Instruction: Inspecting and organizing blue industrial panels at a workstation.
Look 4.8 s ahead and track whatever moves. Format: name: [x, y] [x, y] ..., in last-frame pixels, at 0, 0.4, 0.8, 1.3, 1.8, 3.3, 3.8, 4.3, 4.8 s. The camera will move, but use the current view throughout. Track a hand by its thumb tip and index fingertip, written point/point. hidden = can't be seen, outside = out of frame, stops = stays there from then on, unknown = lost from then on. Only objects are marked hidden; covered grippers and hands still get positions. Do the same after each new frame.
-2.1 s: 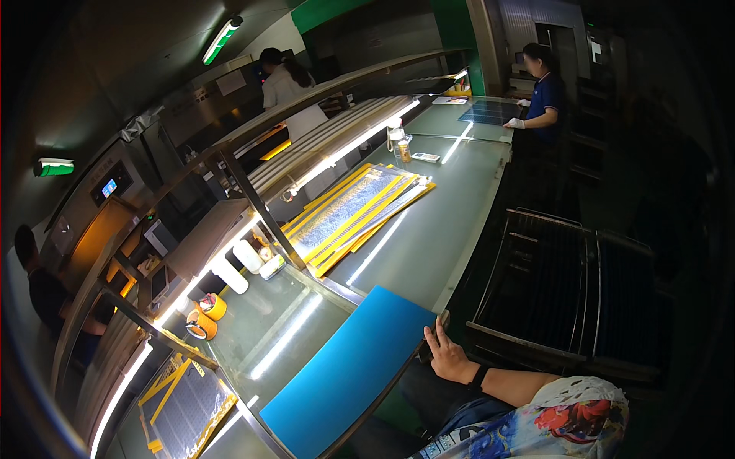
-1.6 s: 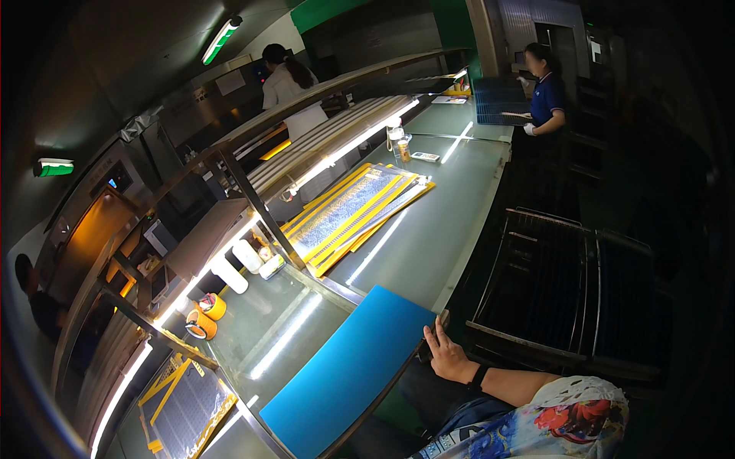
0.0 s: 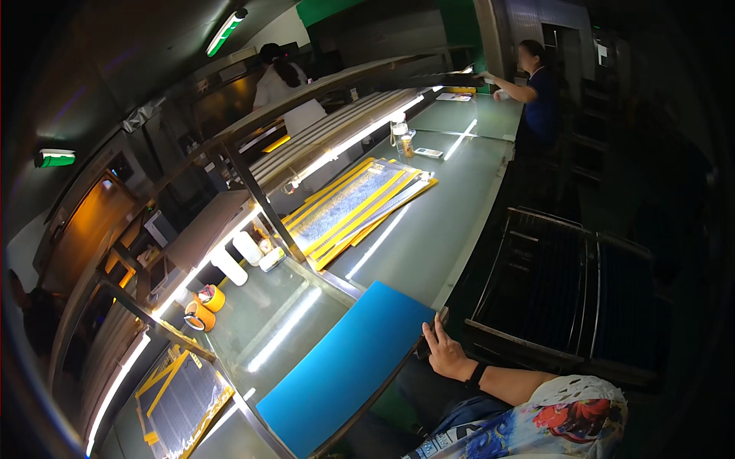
blue rectangular panel: hidden hidden hidden hidden hidden hidden hidden [308, 139] [285, 164]
right hand: [435, 351]/[427, 323] [432, 349]/[424, 323] [429, 346]/[421, 321] [428, 346]/[417, 328] [375, 392]/[372, 394] [410, 389]/[411, 388] [428, 341]/[427, 341] [408, 168]/[408, 181] [308, 163]/[307, 174]

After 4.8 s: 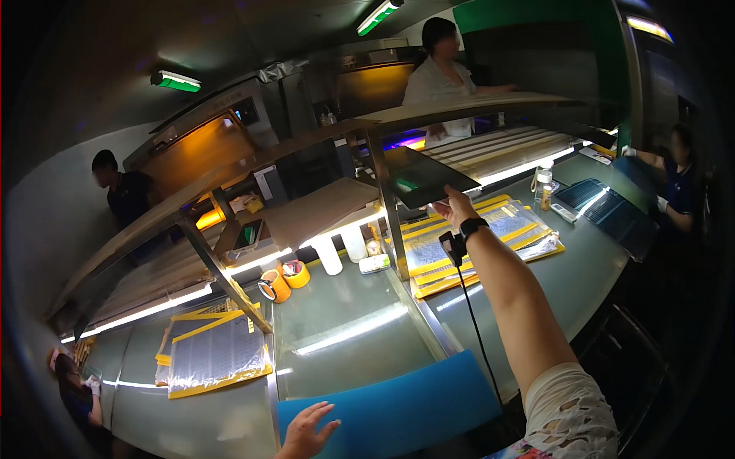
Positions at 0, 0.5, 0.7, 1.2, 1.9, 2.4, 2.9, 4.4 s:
blue rectangular panel: [423, 176] [496, 250] [520, 284] [516, 329] [482, 303] [476, 288] [492, 261] [502, 323]
clear circuit-pattern film with black border: [423, 176] [492, 247] [512, 278] [511, 322] [477, 291] [472, 268] [478, 246] [501, 321]
left hand: [338, 424]/[329, 408] [392, 403]/[393, 386] [402, 391]/[406, 372] [422, 340]/[429, 337] [452, 335]/[460, 322] [451, 270]/[447, 279] [447, 291]/[452, 275] [467, 337]/[503, 337]
right hand: [445, 181]/[439, 192] [538, 303]/[538, 296] [554, 344]/[552, 332] [561, 402]/[554, 385] [544, 409]/[537, 407] [608, 349]/[595, 345] [596, 357]/[588, 343] [507, 412]/[510, 393]

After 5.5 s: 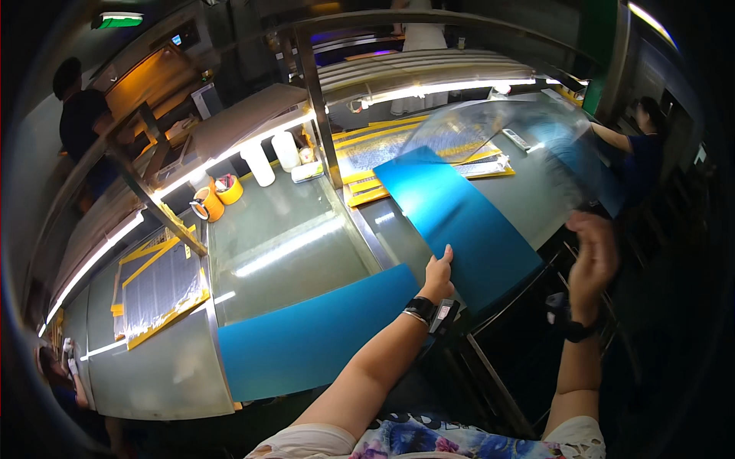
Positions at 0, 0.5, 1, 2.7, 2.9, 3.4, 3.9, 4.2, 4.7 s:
blue rectangular panel: [319, 333] [319, 333] [319, 333] [319, 333] [319, 333] [319, 333] [319, 333] [319, 333] [309, 321]
clear circuit-pattern film with black border: [517, 138] [453, 237] [467, 250] [326, 334] [328, 335] [325, 335] [324, 338] [318, 335] [311, 320]
left hand: [447, 245]/[447, 247] [352, 244]/[377, 250] [382, 243]/[384, 240] [223, 395]/[225, 393] [225, 393]/[227, 393] [232, 394]/[231, 393] [239, 401]/[232, 396] [238, 402]/[238, 385] [239, 399]/[242, 387]
right hand: [585, 227]/[581, 222] [553, 280]/[554, 280] [565, 282]/[570, 263] [438, 332]/[447, 332] [439, 331]/[447, 332] [451, 326]/[458, 328] [452, 323]/[458, 324] [437, 316]/[430, 296] [395, 260]/[382, 245]

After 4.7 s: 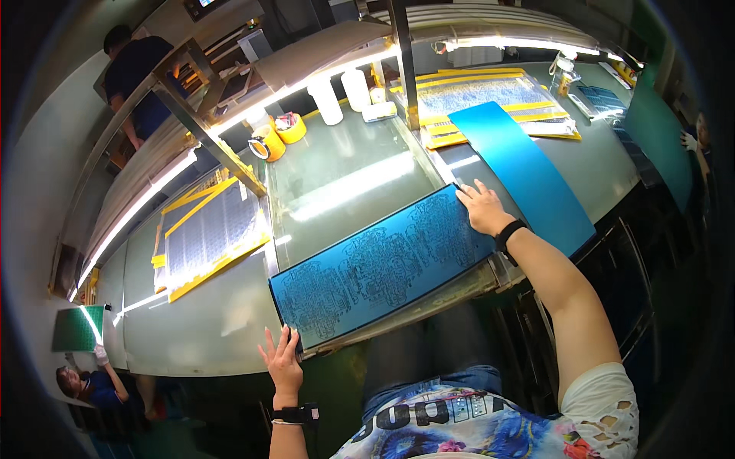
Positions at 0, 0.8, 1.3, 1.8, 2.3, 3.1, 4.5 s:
blue rectangular panel: [381, 265] [392, 279] [390, 292] [386, 292] [391, 282] [409, 294] [409, 294]
blue rectangular panel: [526, 172] [526, 172] [526, 172] [526, 172] [526, 172] [554, 155] [524, 185]
clear circuit-pattern film with black border: [381, 265] [391, 279] [390, 292] [384, 291] hidden hidden hidden
clear plastic film: hidden hidden hidden hidden hidden [551, 155] [588, 146]
left hand: [293, 348]/[297, 335] [292, 288]/[271, 279] [282, 292]/[261, 282] [266, 373]/[240, 359] [348, 318]/[326, 292] [434, 200]/[465, 209] [512, 202]/[514, 205]
right hand: [471, 209]/[459, 193] [478, 216]/[466, 195] [519, 315]/[509, 297] [508, 268]/[498, 265] [549, 225]/[561, 218] [579, 247]/[580, 232] [663, 221]/[660, 218]

